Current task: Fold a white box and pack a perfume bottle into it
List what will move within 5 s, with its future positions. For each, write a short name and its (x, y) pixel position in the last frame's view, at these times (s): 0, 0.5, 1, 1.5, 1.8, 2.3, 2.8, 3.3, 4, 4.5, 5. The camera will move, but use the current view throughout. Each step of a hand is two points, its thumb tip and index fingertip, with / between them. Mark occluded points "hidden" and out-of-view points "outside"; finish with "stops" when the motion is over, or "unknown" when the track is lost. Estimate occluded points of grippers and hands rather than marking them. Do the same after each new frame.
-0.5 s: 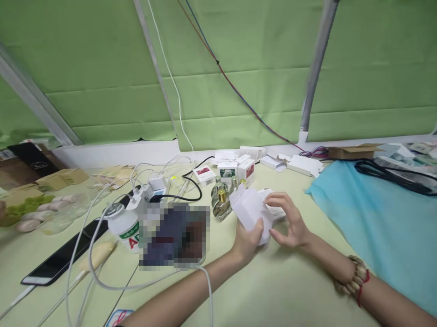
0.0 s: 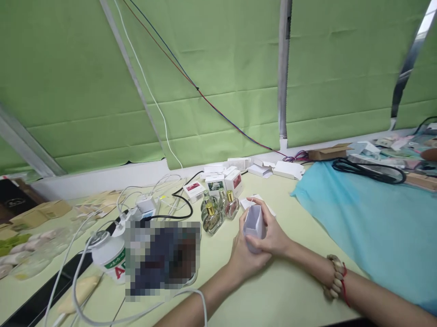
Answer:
white printed perfume box: (262, 204) (262, 204) (262, 204) (262, 204) (262, 204) (262, 204) (262, 204) (262, 204) (262, 204) (262, 204) (264, 234)
plain white cardboard insert: (254, 226) (256, 229) (252, 227) (265, 221) (258, 222) (253, 214) (253, 215) (252, 217) (254, 213) (277, 192) (274, 194)
left hand: (267, 250)/(258, 216) (268, 254)/(251, 210) (269, 259)/(267, 229) (269, 242)/(242, 211) (260, 234)/(245, 218) (246, 223)/(240, 210) (247, 222)/(237, 210) (245, 225)/(238, 213) (243, 224)/(238, 211) (272, 240)/(255, 205) (265, 236)/(244, 211)
right hand: (247, 236)/(248, 201) (254, 239)/(249, 201) (248, 245)/(245, 203) (253, 230)/(267, 194) (258, 234)/(263, 195) (254, 213)/(263, 186) (253, 216)/(257, 204) (256, 216)/(256, 213) (250, 222)/(268, 189) (274, 188)/(296, 173) (275, 186)/(289, 175)

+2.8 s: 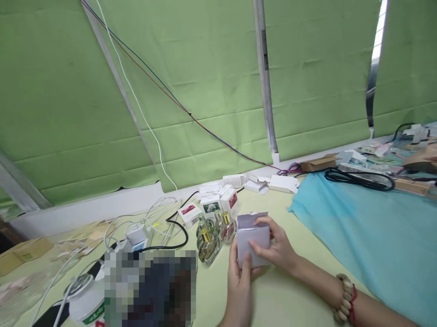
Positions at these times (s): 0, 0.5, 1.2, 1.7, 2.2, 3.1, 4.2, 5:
white printed perfume box: (256, 229) (256, 229) (256, 229) (256, 229) (265, 262) (250, 253) (249, 240) (254, 241)
plain white cardboard insert: (253, 240) (252, 242) (253, 237) (275, 212) (272, 214) (286, 206) (285, 229) hidden
left hand: (246, 250)/(236, 235) (245, 253)/(237, 239) (243, 252)/(237, 236) (276, 268)/(254, 228) (268, 263)/(244, 235) (245, 251)/(243, 246) (259, 259)/(259, 249) (265, 267)/(269, 264)
right hand: (252, 242)/(255, 227) (255, 242)/(254, 238) (249, 249)/(264, 210) (271, 209)/(291, 190) (271, 206)/(285, 192) (288, 200)/(288, 198) (290, 231)/(289, 205) unknown

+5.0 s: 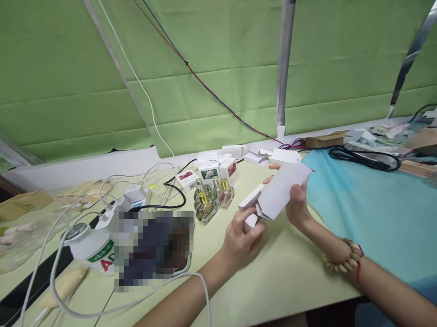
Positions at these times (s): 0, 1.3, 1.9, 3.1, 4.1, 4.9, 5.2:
white printed perfume box: (253, 204) (258, 214) (256, 212) (247, 221) (223, 247) (259, 267) (260, 272)
plain white cardboard insert: hidden (261, 195) (253, 201) (240, 199) hidden hidden hidden
left hand: (258, 228)/(263, 226) (246, 219)/(245, 208) (237, 213)/(234, 200) (238, 211)/(232, 206) (245, 211)/(263, 246) (262, 243)/(259, 248) (264, 241)/(265, 253)

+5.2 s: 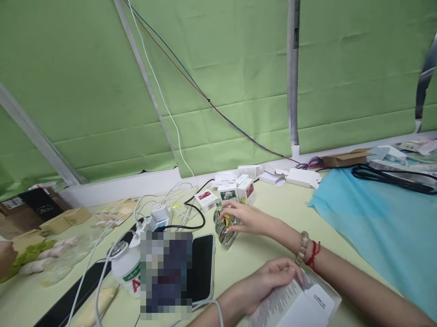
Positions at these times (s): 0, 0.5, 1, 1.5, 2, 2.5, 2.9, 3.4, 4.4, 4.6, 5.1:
white printed perfume box: (296, 303) (294, 298) (246, 273) (246, 228) (256, 229) (253, 229) (254, 229) (258, 229) (262, 232) (263, 232) (267, 231)
gold-capped glass perfume bottle: (228, 232) (239, 233) (259, 223) (278, 201) (275, 202) (275, 208) (284, 208) (253, 203) (258, 215) (259, 220) (260, 220)
left hand: (294, 269)/(296, 284) (293, 265)/(286, 279) (257, 225)/(277, 246) (230, 216)/(230, 222) (249, 227)/(255, 223) (246, 228)/(254, 226) (246, 226)/(252, 225) (251, 231)/(255, 225) (253, 233)/(250, 220) (255, 234)/(251, 220) (263, 235)/(260, 223)
right hand: (230, 232)/(223, 220) (237, 238)/(234, 223) (265, 234)/(251, 230) (276, 202)/(275, 195) (272, 202)/(268, 194) (274, 212)/(268, 203) (283, 212)/(273, 198) (256, 210)/(250, 197) (257, 216)/(253, 218) (257, 211)/(268, 218) (265, 217)/(267, 220)

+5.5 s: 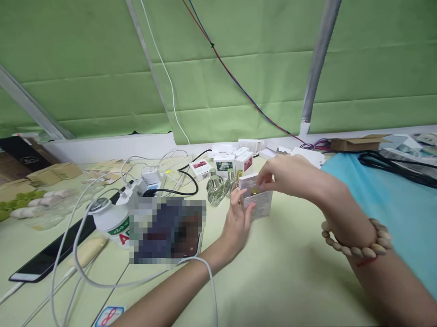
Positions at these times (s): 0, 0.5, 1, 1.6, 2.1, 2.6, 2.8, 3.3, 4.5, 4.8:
white printed perfume box: (257, 200) (257, 198) (253, 200) (252, 199) (254, 200) (254, 202) (255, 203) (257, 202) (263, 207) (262, 206)
left hand: (251, 205)/(246, 190) (247, 200)/(243, 181) (241, 197)/(229, 179) (239, 198)/(234, 183) (240, 198)/(236, 183) (242, 194)/(239, 188) (239, 194)/(240, 188) (245, 199)/(250, 190) (252, 204)/(256, 195) (253, 201)/(255, 192)
right hand: (269, 184)/(263, 189) (272, 197)/(260, 198) (257, 187)/(252, 186) (254, 195)/(253, 179) (255, 202)/(259, 181) (264, 192)/(260, 185) (265, 194)/(260, 189) (263, 196)/(261, 187) (275, 196)/(261, 191) (274, 193)/(262, 190)

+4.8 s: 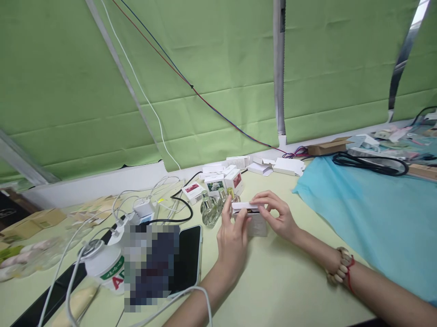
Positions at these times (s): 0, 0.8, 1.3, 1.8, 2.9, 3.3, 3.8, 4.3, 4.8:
white printed perfume box: (253, 221) (253, 219) (252, 218) (261, 189) (247, 182) (246, 182) (240, 183) stops
left hand: (245, 217)/(245, 208) (249, 223)/(244, 208) (257, 232)/(233, 203) (249, 235)/(259, 222) (255, 237)/(262, 239) (260, 239)/(266, 239) stops
right hand: (260, 207)/(250, 205) (258, 209)/(251, 211) (256, 230)/(247, 214) (260, 202)/(264, 201) (257, 193)/(259, 194) (249, 195)/(251, 193) (253, 195)/(250, 194) (258, 180)/(256, 176) (261, 171)/(261, 166)

